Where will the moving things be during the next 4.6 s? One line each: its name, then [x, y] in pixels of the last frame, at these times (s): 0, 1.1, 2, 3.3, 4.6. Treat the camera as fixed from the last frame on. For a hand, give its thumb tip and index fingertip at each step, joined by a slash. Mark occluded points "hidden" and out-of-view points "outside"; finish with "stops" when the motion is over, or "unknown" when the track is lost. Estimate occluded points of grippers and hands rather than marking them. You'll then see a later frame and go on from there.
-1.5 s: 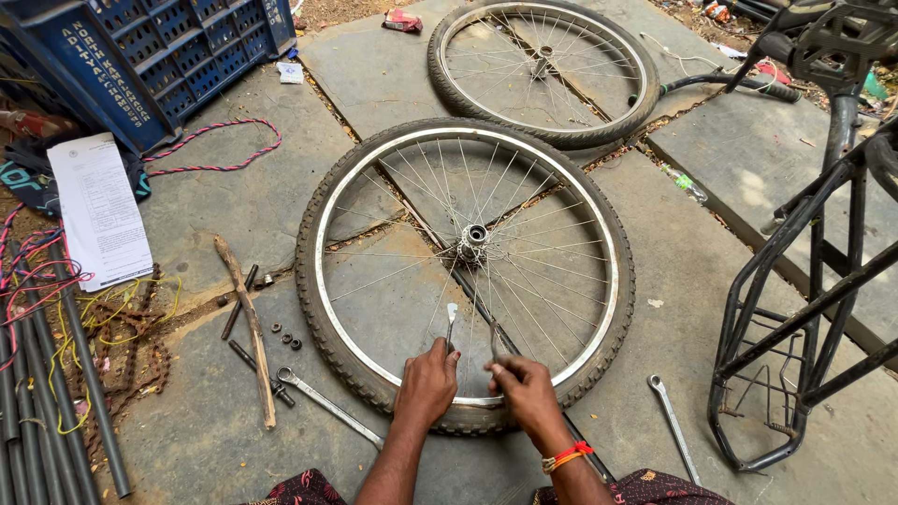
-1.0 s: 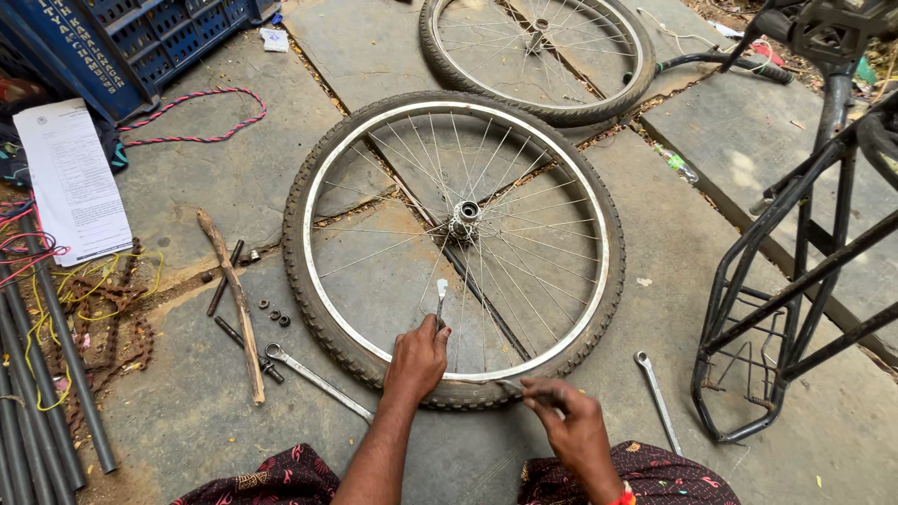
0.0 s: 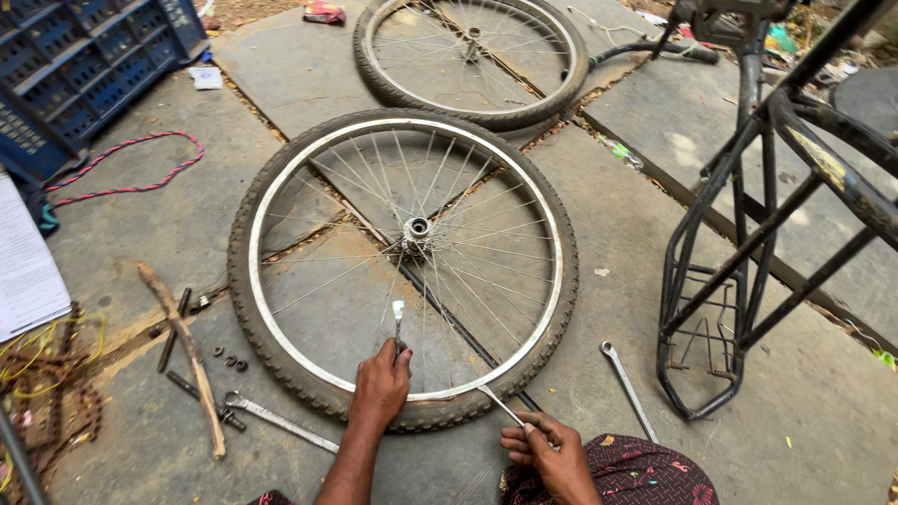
metal tire lever with flat spoon tip: [397, 328] [389, 326] [388, 326] [390, 327] [378, 329]
bent metal tire lever: [508, 410] [502, 398] [441, 317] [456, 311] [469, 324]
right hand: [529, 425]/[516, 414] [510, 412]/[498, 396] [434, 321]/[444, 328] [452, 312]/[458, 327] [465, 339]/[468, 332]

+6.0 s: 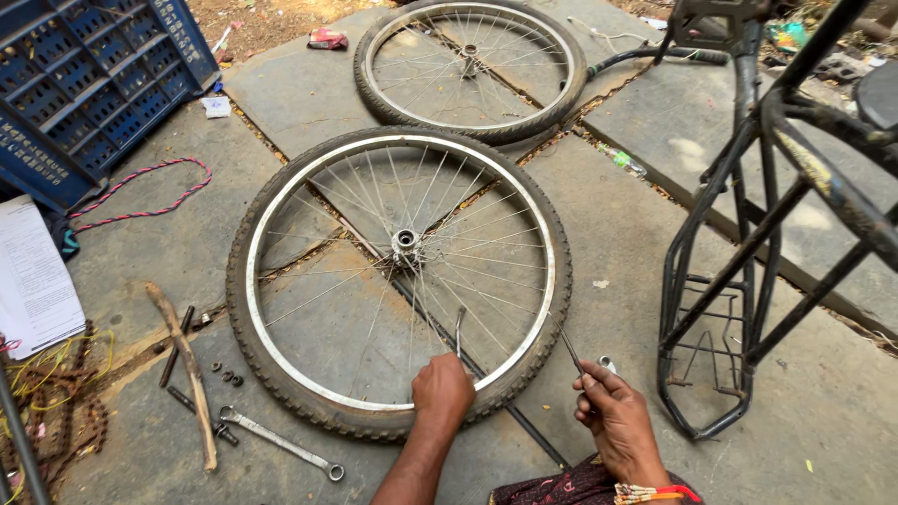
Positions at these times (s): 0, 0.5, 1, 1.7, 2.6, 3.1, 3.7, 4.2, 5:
bicycle wheel with knobby tire: [400, 276] [400, 276] [400, 276] [402, 276] [401, 278] [386, 251] [393, 254] [384, 260] [382, 258]
metal tire lever with flat spoon tip: [578, 365] [590, 342] [572, 359] [533, 397] [519, 384] [512, 377] [475, 395] [466, 396] [457, 379]
bent metal tire lever: [459, 339] [434, 375] [556, 461] [582, 379] stops
left hand: [462, 378]/[455, 375] [435, 412]/[430, 426] [556, 413]/[549, 408] [457, 430]/[450, 393] [414, 403]/[413, 383] [411, 394]/[411, 358] [432, 392]/[412, 373] stops
right hand: [588, 379]/[580, 366] [602, 370]/[588, 357] [575, 383]/[569, 374] [536, 407]/[532, 402] [511, 367]/[506, 369] [511, 374]/[504, 370] [496, 417]/[482, 392] [482, 415]/[471, 393] [474, 389]/[459, 381]

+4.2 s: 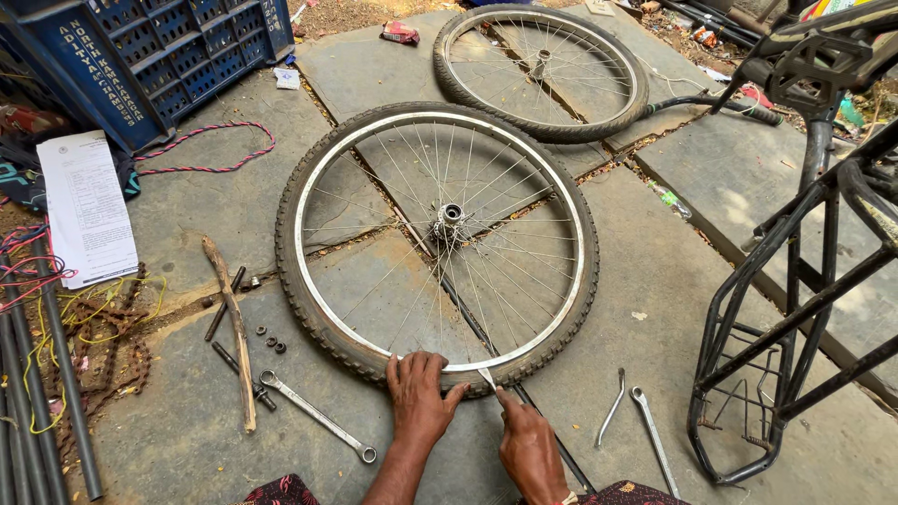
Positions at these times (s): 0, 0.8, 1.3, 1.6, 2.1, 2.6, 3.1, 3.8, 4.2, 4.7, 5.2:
metal tire lever with flat spoon tip: [498, 393] [493, 375] [486, 344] [481, 334] [480, 336] [513, 346] [544, 367] [530, 378] [532, 377] [531, 383] [482, 404]
left hand: [466, 386]/[445, 360] [464, 386]/[444, 361] [463, 386]/[442, 359] [463, 386]/[438, 360] [472, 391]/[442, 359] [474, 391]/[446, 359] [471, 392]/[445, 359] [497, 454]/[503, 400] [480, 472]/[493, 423] [455, 416]/[455, 355] [450, 399]/[446, 364]
right hand: [512, 414]/[503, 390] [509, 387]/[494, 377] [471, 291]/[487, 307] [468, 232]/[477, 251] [457, 270]/[466, 277] [520, 338]/[535, 332] [553, 387]/[559, 388] [521, 400]/[526, 397] [523, 399]/[527, 398] [530, 412]/[539, 418] [477, 422]/[485, 425]

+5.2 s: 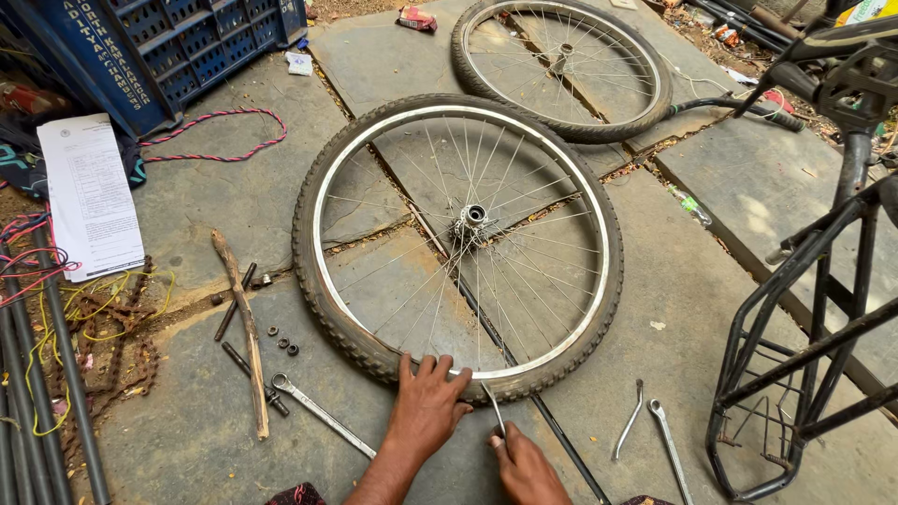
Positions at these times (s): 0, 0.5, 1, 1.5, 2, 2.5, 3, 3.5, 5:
metal tire lever with flat spoon tip: [498, 417] [529, 409] [511, 405] [504, 403] [503, 412] [500, 400] [502, 373] [509, 346] [496, 410]
left hand: [469, 413]/[465, 376] [459, 399]/[467, 385] [455, 395]/[468, 392] [453, 397]/[467, 391] [455, 398]/[467, 393] [455, 400]/[466, 396] [459, 395]/[467, 392] [475, 413]/[464, 377] [433, 392]/[468, 393]
right hand: [493, 436]/[500, 438] [532, 439]/[533, 401] [524, 436]/[512, 396] [518, 432]/[505, 396] [506, 425]/[498, 382] [517, 427]/[500, 390] [528, 373]/[501, 372] [502, 314]/[505, 311] [508, 434]/[501, 411]

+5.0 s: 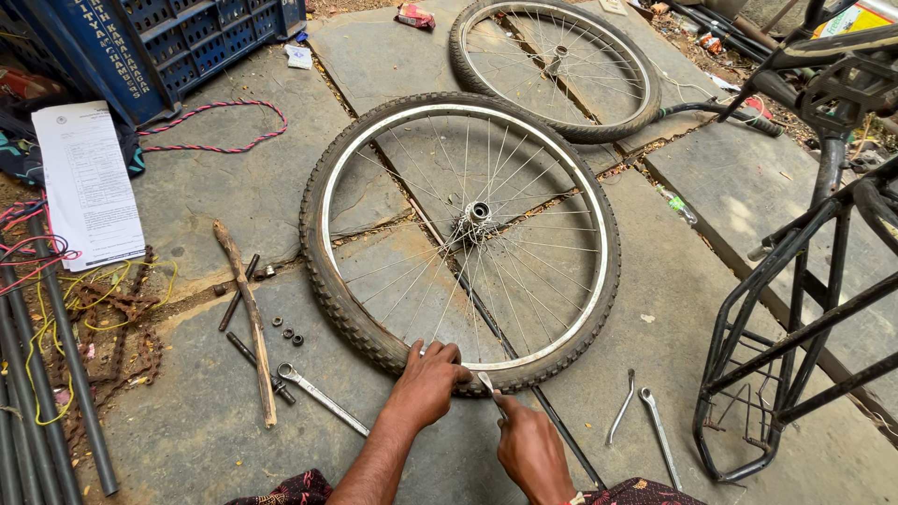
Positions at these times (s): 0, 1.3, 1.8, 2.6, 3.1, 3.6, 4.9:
metal tire lever with flat spoon tip: [495, 397] [495, 361] [497, 343] [527, 401] [508, 394] [497, 414] [523, 405]
left hand: [435, 380]/[468, 381] [442, 380]/[465, 365] [469, 399]/[463, 365] [463, 394]/[479, 367] [443, 380]/[466, 381] [481, 388]/[481, 383] [473, 392]/[474, 364]
right hand: [507, 419]/[500, 398] [483, 292]/[500, 306] [491, 278]/[501, 296] [531, 427]/[532, 407] [520, 427]/[513, 395] [507, 436]/[492, 426] [530, 430]/[528, 403]

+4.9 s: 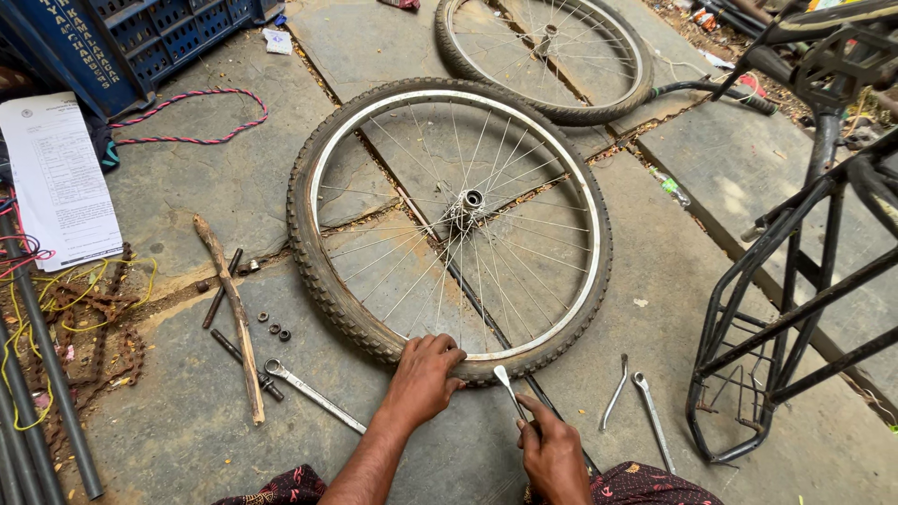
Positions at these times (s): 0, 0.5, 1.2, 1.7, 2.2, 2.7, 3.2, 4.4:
metal tire lever with flat spoon tip: [514, 398] [503, 391] [496, 386] [496, 334] [513, 365] [545, 386] [501, 400] [489, 355]
left hand: [463, 387]/[463, 359] [458, 391]/[458, 355] [455, 391]/[457, 353] [456, 387]/[456, 352] [438, 382]/[445, 352] [451, 393]/[457, 363] [439, 381]/[446, 368] [437, 382]/[448, 359]
right hand: [521, 424]/[519, 396] [518, 407]/[507, 387] [497, 397]/[495, 386] [488, 241]/[497, 267] [530, 358]/[549, 378] [544, 418]/[533, 422] [514, 426]/[513, 412] [483, 292]/[493, 303]

